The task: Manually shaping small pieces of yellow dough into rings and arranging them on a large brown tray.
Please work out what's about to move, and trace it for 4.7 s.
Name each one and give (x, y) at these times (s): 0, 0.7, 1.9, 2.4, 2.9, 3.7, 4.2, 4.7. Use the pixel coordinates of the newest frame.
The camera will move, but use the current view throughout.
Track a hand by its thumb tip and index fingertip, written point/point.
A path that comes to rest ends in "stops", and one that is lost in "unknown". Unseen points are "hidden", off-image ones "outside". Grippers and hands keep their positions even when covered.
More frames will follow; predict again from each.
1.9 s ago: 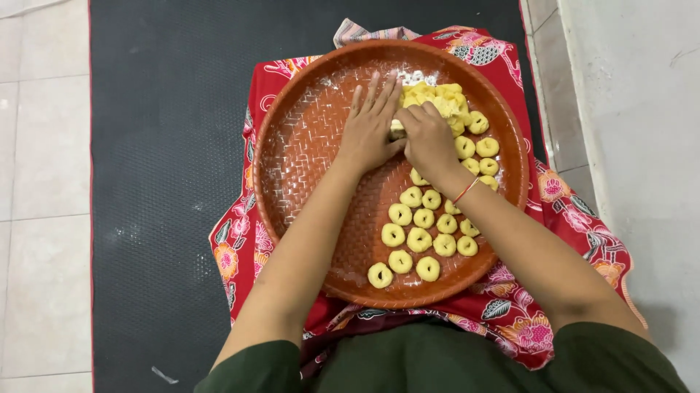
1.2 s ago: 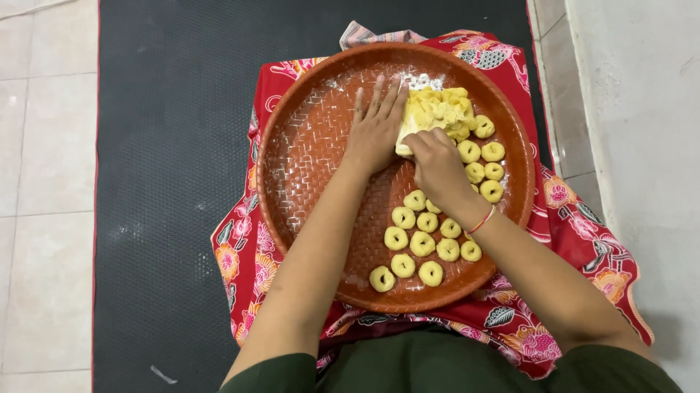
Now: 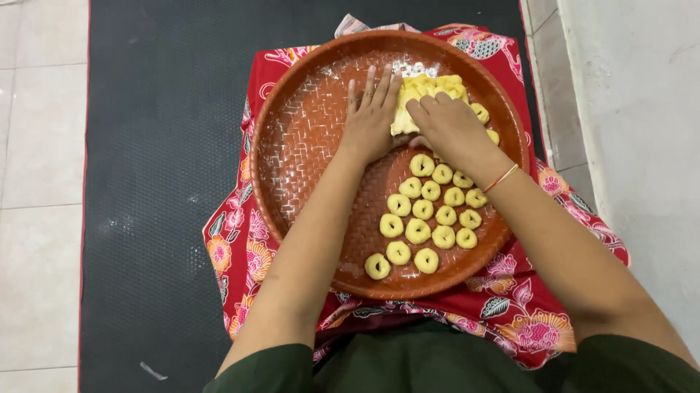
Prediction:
small piece of yellow dough: hidden hidden hidden (465, 224) (438, 237) (389, 260) (392, 267) (352, 235)
left hand: (412, 138)/(395, 74) (385, 119)/(396, 76) (373, 221)/(377, 195) (342, 238)/(338, 233) (343, 235)/(339, 232) (403, 266)/(411, 267) (402, 275)/(398, 283) (353, 227)/(365, 226)
right hand: (415, 141)/(415, 107) (419, 154)/(423, 145) (539, 189)/(510, 240) (475, 197)/(456, 207) (507, 201)/(488, 249) (410, 267)/(399, 253) (407, 268)/(407, 268) (467, 180)/(462, 190)

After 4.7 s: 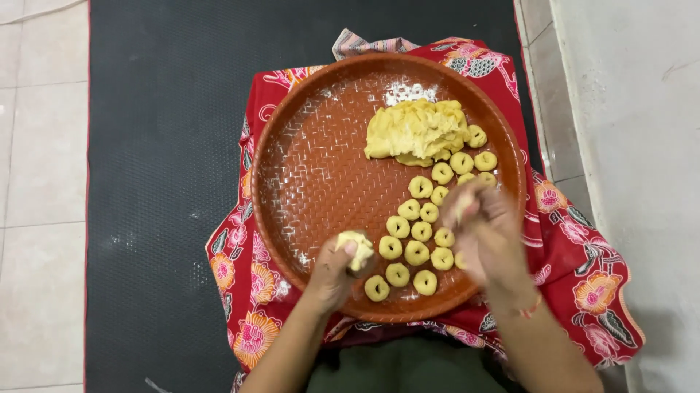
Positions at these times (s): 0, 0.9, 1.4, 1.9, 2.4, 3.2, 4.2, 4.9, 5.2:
small piece of yellow dough: (354, 249) (379, 233) (397, 262) (392, 254) (404, 262) (402, 255) (386, 238) (412, 249) (402, 255)
left hand: (355, 241)/(367, 239) (387, 244)/(365, 219) (411, 279)/(386, 261) (396, 268)/(396, 258) (409, 288)/(397, 256) (408, 271)/(391, 249) (379, 245)/(374, 260) (401, 259)/(389, 270) (406, 265)/(383, 277)
right hand: (468, 196)/(463, 205) (391, 228)/(374, 203) (405, 265)/(398, 252) (412, 263)/(403, 242) (409, 277)/(401, 245) (411, 259)/(422, 230) (404, 249)/(396, 247) (404, 269)/(407, 239) (400, 269)/(399, 250)

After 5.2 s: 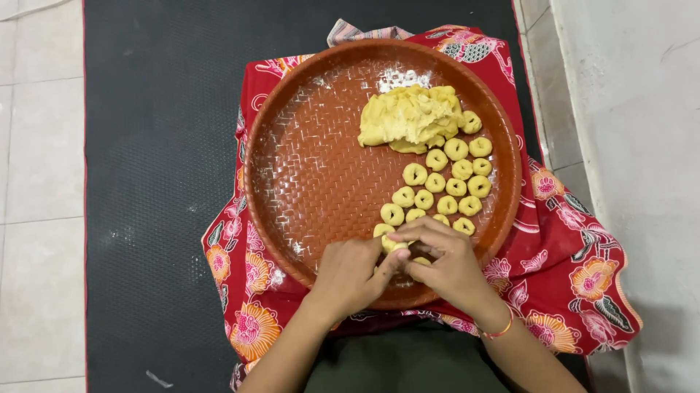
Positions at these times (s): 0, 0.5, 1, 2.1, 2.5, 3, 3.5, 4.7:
small piece of yellow dough: (394, 245) (393, 251) (402, 252) (401, 248) (390, 249) (393, 247) (401, 260) (394, 254)
left hand: (397, 255)/(375, 268) (387, 244)/(382, 277) (386, 244)/(403, 261) (382, 247)/(397, 241) (391, 248)/(391, 248) (383, 241)/(402, 249) (395, 263)/(400, 277) (397, 264)/(397, 265)
right hand: (392, 259)/(390, 240) (386, 269)/(386, 235) (390, 246)/(386, 247) (388, 254)/(386, 247) (388, 260)/(383, 238) (387, 263)/(389, 232) (408, 251)/(406, 247) (397, 264)/(393, 245)

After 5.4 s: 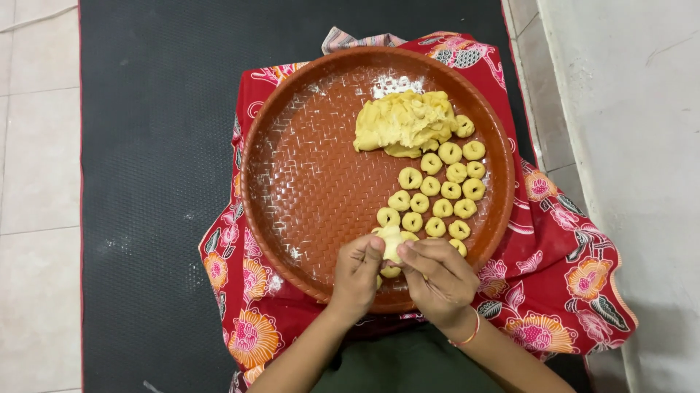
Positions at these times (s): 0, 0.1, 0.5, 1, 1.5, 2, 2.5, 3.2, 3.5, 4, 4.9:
small piece of yellow dough: (390, 242) (390, 242) (377, 234) (396, 250) (406, 249) (396, 248) (395, 252) (392, 255) (390, 261) (391, 250) (396, 252)
left hand: (380, 241)/(385, 268) (379, 243)/(391, 263) (365, 236)/(380, 254) (393, 241)/(396, 273) (390, 249)/(403, 258) (399, 251)/(390, 233) (389, 245)/(398, 251) (374, 237)/(402, 251) (380, 242)/(403, 247) (380, 240)/(389, 256) (382, 234)/(388, 261)
right hand: (398, 255)/(401, 249) (398, 251)/(399, 247) (390, 257)/(384, 244) (389, 262)/(393, 230) (401, 248)/(393, 241) (393, 247)/(385, 244) (387, 256)/(387, 240) (382, 259)/(380, 247) (381, 256)/(379, 250) (379, 276)/(384, 232) (393, 257)/(397, 237)

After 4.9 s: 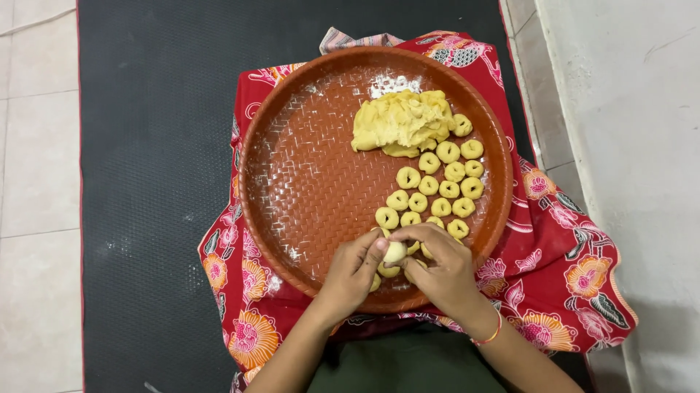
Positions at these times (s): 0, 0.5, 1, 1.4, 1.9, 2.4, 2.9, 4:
small piece of yellow dough: (394, 252) (388, 246) (391, 244) (399, 237) (396, 242) (405, 244) (396, 246) (405, 246)
left hand: (379, 235)/(386, 261) (370, 225)/(378, 257) (374, 235)/(388, 253) (378, 223)/(390, 250) (367, 224)/(408, 245) (385, 238)/(397, 258) (377, 232)/(406, 236) (393, 251)/(394, 260)
right hand: (390, 257)/(394, 238) (384, 249)/(376, 239) (386, 256)/(388, 225) (398, 241)/(390, 220) (396, 252)/(388, 219) (395, 250)/(407, 223) (392, 248)/(399, 228) (389, 267)/(405, 231)

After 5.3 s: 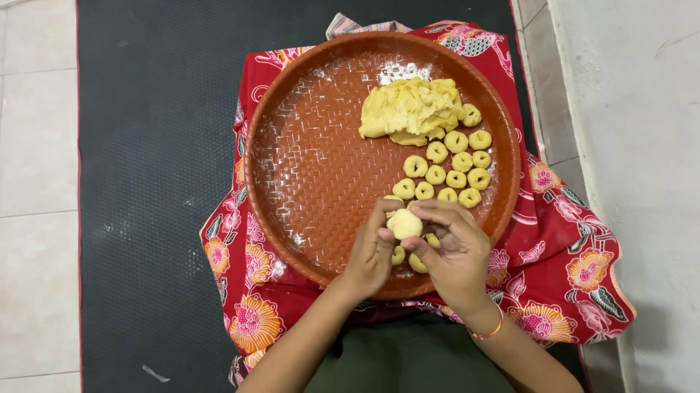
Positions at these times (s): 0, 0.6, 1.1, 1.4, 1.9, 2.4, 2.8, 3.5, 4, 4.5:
small piece of yellow dough: (405, 225) (406, 233) (411, 234) (431, 242) (473, 186) (458, 198) (426, 210) (410, 216) (413, 222) (419, 222)
left hand: (379, 230)/(413, 211) (386, 212)/(413, 236) (392, 212)/(413, 238) (406, 234)/(405, 263) (401, 122)/(395, 122) (421, 118)/(393, 113) (429, 224)/(418, 209) (410, 225)/(407, 218) (413, 231)/(412, 223) (418, 232)/(423, 225)
right hand: (401, 238)/(413, 209) (384, 246)/(405, 213) (392, 245)/(401, 220) (413, 253)/(420, 234) (457, 199)/(467, 166) (434, 208)/(454, 182) (417, 227)/(424, 190) (419, 220)/(418, 204) (416, 232)/(418, 211) (428, 226)/(428, 210)

